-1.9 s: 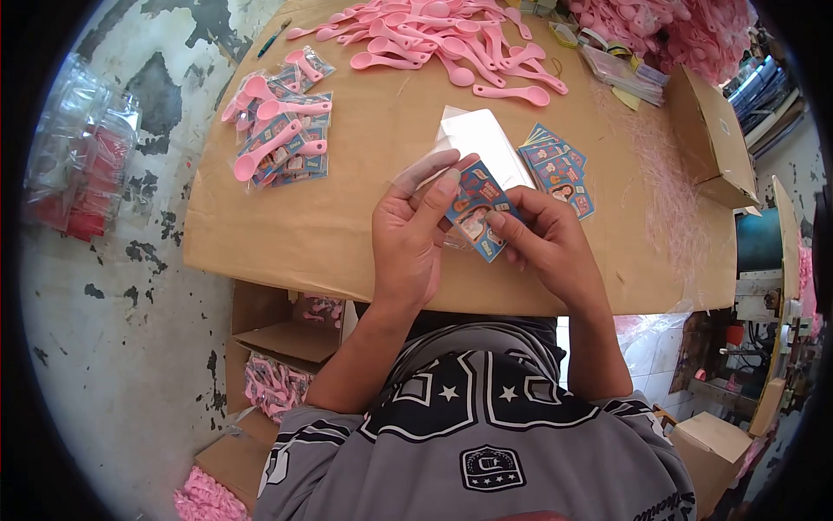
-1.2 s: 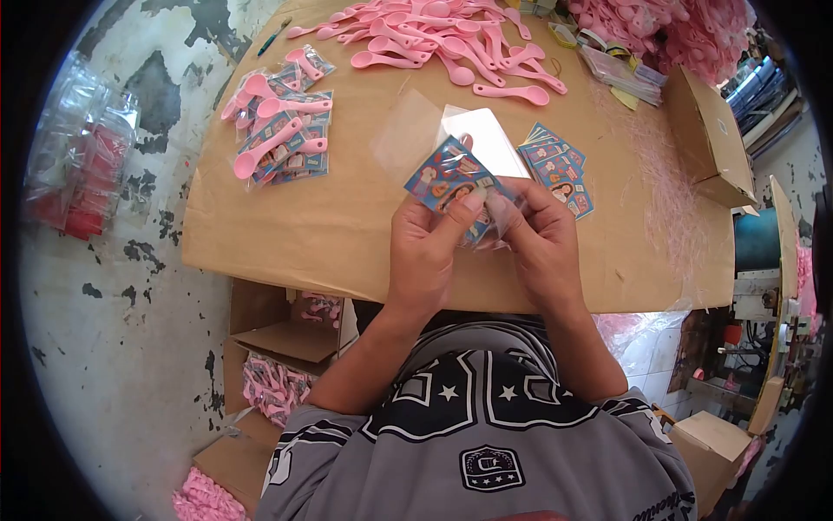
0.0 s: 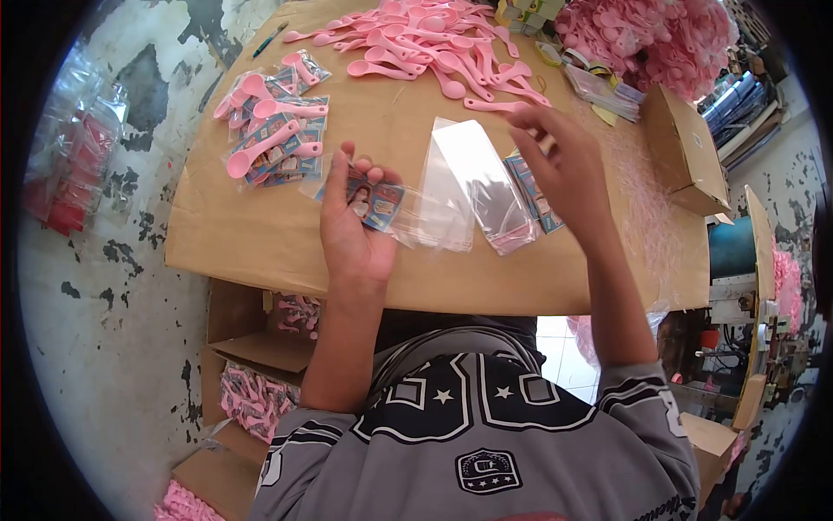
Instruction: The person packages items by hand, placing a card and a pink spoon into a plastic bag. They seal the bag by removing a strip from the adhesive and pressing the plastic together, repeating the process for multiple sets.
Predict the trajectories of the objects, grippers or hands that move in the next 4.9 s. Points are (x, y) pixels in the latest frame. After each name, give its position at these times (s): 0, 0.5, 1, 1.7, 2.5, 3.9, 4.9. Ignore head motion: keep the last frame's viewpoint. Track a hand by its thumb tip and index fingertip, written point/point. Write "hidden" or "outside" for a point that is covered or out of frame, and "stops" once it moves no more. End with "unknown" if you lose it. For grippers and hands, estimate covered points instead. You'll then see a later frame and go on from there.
blue picture card: (367, 202) (372, 202) (346, 178) (469, 215) (509, 211) (484, 234) (505, 233)
clear plastic bag: (377, 206) (382, 208) (363, 180) (479, 221) (527, 216) (484, 234) (505, 235)
pink plastic spoon: (495, 107) (488, 98) (510, 203) (466, 205) (506, 208) hidden hidden
left hand: (339, 159)/(355, 147) (330, 167)/(358, 150) (291, 152)/(318, 127) (451, 170)/(485, 160) (451, 165)/(468, 153) (496, 200)/(492, 175) (476, 208)/(485, 200)
right hand: (522, 135)/(518, 120) (479, 114)/(470, 97) (567, 211)/(570, 204) (517, 251)/(537, 216) (527, 231)/(529, 195) (642, 175)/(648, 173) (549, 206)/(542, 208)

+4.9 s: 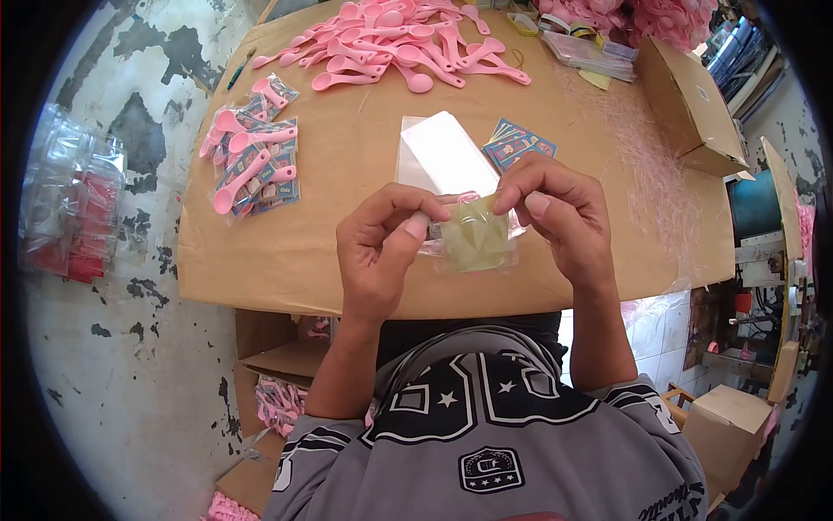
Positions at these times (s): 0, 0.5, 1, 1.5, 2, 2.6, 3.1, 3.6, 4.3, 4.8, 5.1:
blue picture card: (475, 234) (441, 206) (284, 171) (304, 194) stops
clear plastic bag: (475, 237) (434, 210) (280, 170) (300, 197) stops
pink plastic spoon: hidden (438, 197) (281, 171) (299, 194) stops
blue picture card: (526, 158) (526, 158) (526, 158) (526, 158) (564, 170) (503, 220) (506, 257) (496, 288) (452, 259) (353, 212) (349, 218)
clear plastic bag: hidden hidden (421, 205) (421, 205) (398, 197) (396, 192) (451, 216) (486, 247) (469, 250) (368, 217) (366, 222)
left hand: (428, 217)/(436, 207) (419, 226)/(421, 186) (278, 195)/(271, 165) (408, 189)/(380, 191) (397, 179)/(381, 159) (395, 177)/(396, 156) (471, 218)/(475, 177) (513, 287)/(517, 242) (445, 216)/(440, 150) (313, 176)/(329, 159) (311, 182)/(332, 164)
right hand: (514, 201)/(506, 204) (537, 177)/(552, 141) (622, 160)/(625, 141) (553, 186)/(576, 173) (568, 173)/(578, 175) (518, 228)/(512, 210) (516, 253)/(504, 239) (538, 276)/(535, 264) (478, 255)/(505, 260) (552, 114)/(549, 102) (504, 76)/(499, 62)

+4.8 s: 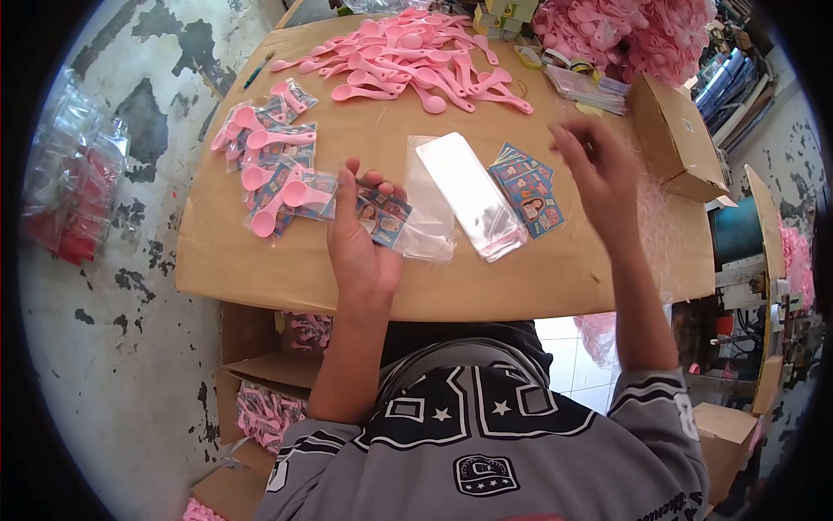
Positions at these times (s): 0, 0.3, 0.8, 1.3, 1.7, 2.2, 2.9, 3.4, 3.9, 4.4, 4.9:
blue picture card: (376, 214) (376, 219) (352, 209) (455, 238) (486, 249) (487, 239) (444, 194) (468, 211) (467, 227) (501, 246) (502, 242)
clear plastic bag: (388, 220) (387, 224) (356, 210) (474, 249) (495, 257) (497, 252) (453, 214) (492, 244) (465, 215) (500, 233) (504, 229)
pink plastic spoon: (506, 99) (496, 98) (495, 222) (461, 240) (468, 226) (472, 215) (432, 182) (467, 197) (470, 192) hidden hidden
left hand: (341, 176)/(356, 163) (341, 182)/(359, 168) (305, 188)/(325, 162) (414, 201)/(443, 175) (465, 206)/(490, 190) (475, 191)/(498, 178) (424, 150)/(457, 146) (438, 163)/(472, 159) (475, 201)/(470, 161) (506, 234)/(502, 170) (510, 223)/(502, 177)
right hand: (558, 140)/(555, 130) (511, 105)/(508, 91) (534, 235)/(527, 230) (515, 276)/(516, 255) (525, 280)/(546, 248) (522, 281)/(542, 222) (534, 265)/(531, 237) (501, 232)/(485, 203) (513, 194)/(536, 152) (529, 184)/(533, 166) (596, 167)/(604, 153)

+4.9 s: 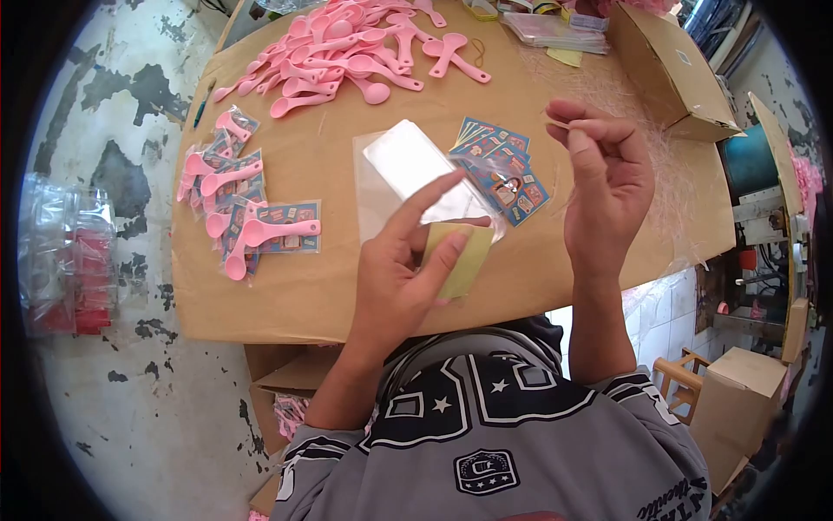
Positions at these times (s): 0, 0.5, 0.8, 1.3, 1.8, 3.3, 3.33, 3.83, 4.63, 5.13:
blue picture card: (286, 227) (286, 227) (286, 227) (286, 227) (286, 227) (286, 227) (286, 227) (286, 227) (245, 222) (236, 220)
clear plastic bag: (286, 227) (286, 227) (286, 227) (286, 227) (286, 227) (286, 227) (286, 227) (286, 227) (245, 222) (236, 220)
pink plastic spoon: (280, 231) (280, 231) (280, 231) (280, 231) (280, 231) (280, 231) (280, 231) (280, 231) (241, 223) (231, 221)
blue picture card: (458, 259) (463, 255) (473, 264) (443, 245) (439, 233) (425, 218) (421, 216) (264, 194) (224, 183) (219, 186)
clear plastic bag: (463, 237) (466, 227) (474, 253) (446, 238) (439, 233) (422, 223) (419, 222) (261, 194) (224, 183) (219, 186)
pink plastic spoon: hidden hidden hidden hidden hidden hidden hidden (254, 194) (219, 184) (213, 184)
left hand: (464, 235)/(450, 174) (465, 237)/(448, 167) (475, 247)/(465, 189) (437, 224)/(444, 202) (412, 215)/(418, 186) (400, 219)/(400, 190) (389, 219)/(387, 189) (263, 246)/(261, 214) (229, 234)/(219, 204) (256, 260)/(250, 223)
right hand: (566, 144)/(575, 121) (487, 169)/(486, 149) (553, 132)/(559, 118) (664, 117)/(667, 95) (462, 205)/(454, 189) (545, 161)/(534, 141) (552, 150)/(542, 129) (549, 169)/(537, 150) (564, 73)/(557, 52) (400, 77)/(405, 24)

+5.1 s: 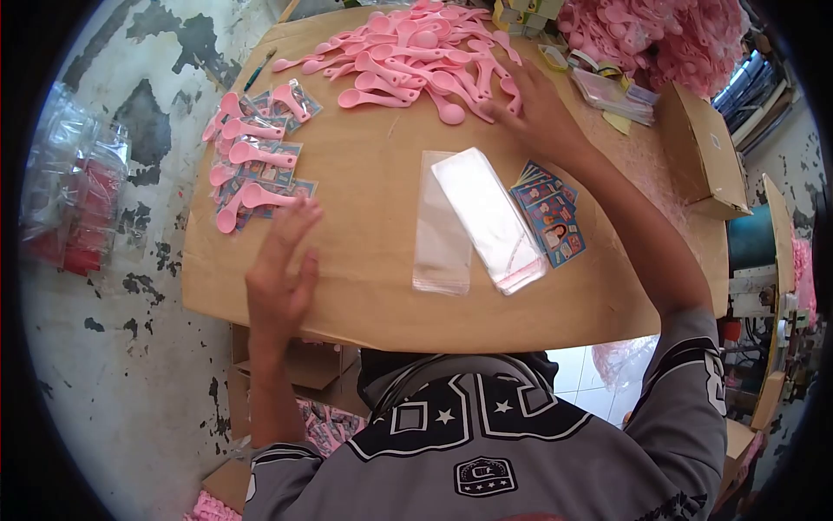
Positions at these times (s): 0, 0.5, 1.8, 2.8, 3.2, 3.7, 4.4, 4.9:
blue picture card: (556, 228) (556, 228) (556, 228) (556, 228) (556, 228) (556, 228) (596, 201) (578, 202)
clear plastic bag: (441, 228) (441, 228) (441, 228) (441, 228) (441, 228) (441, 228) (403, 195) (371, 199)
left hand: (308, 248)/(314, 208) (337, 271)/(328, 231) (334, 265)/(330, 235) (308, 272)/(321, 213) (552, 358)/(573, 301) (432, 226)/(402, 237) (405, 207)/(403, 206) (382, 204)/(383, 188)
right hand: (486, 107)/(500, 58) (435, 98)/(426, 52) (341, 98)/(331, 82) (536, 348)/(524, 269) (604, 361)/(661, 216) (564, 237)/(592, 227) (612, 206)/(605, 206) (587, 220)/(585, 203)

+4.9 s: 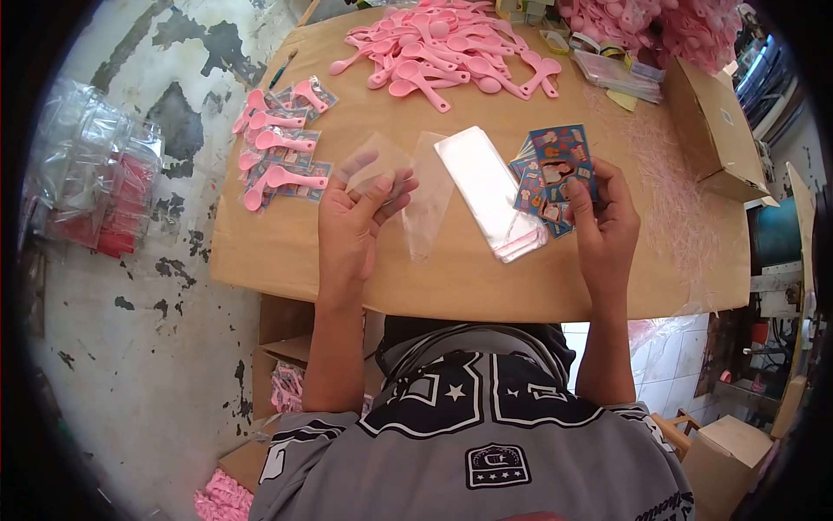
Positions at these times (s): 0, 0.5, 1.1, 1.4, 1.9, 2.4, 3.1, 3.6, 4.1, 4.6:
blue picture card: (564, 164) (476, 223) (466, 213) (447, 201) (416, 204) (368, 197) (340, 196) (362, 194) (403, 193) (420, 199)
clear plastic bag: (375, 172) (385, 201) (440, 199) (450, 195) (443, 215) (383, 199) (348, 195) (387, 205) (415, 199) (430, 219)
pink plastic spoon: hidden hidden hidden hidden hidden (508, 66) (492, 81) (386, 206) (383, 186) (405, 188)
left hand: (379, 172)/(383, 160) (382, 187)/(390, 175) (429, 200)/(433, 181) (448, 212)/(448, 185) (400, 175)/(396, 131) (335, 161)/(349, 147) (289, 179)/(312, 155) (316, 173)/(343, 147) (369, 161)/(396, 142) (392, 155)/(434, 140)
right hand: (574, 182)/(573, 167) (494, 229)/(490, 220) (494, 232)/(493, 217) (482, 215)/(485, 204) (447, 214)/(465, 222) (494, 180)/(489, 159) (515, 107)/(522, 100) (448, 231)/(444, 212) (450, 232)/(451, 189) (456, 223)/(425, 199)

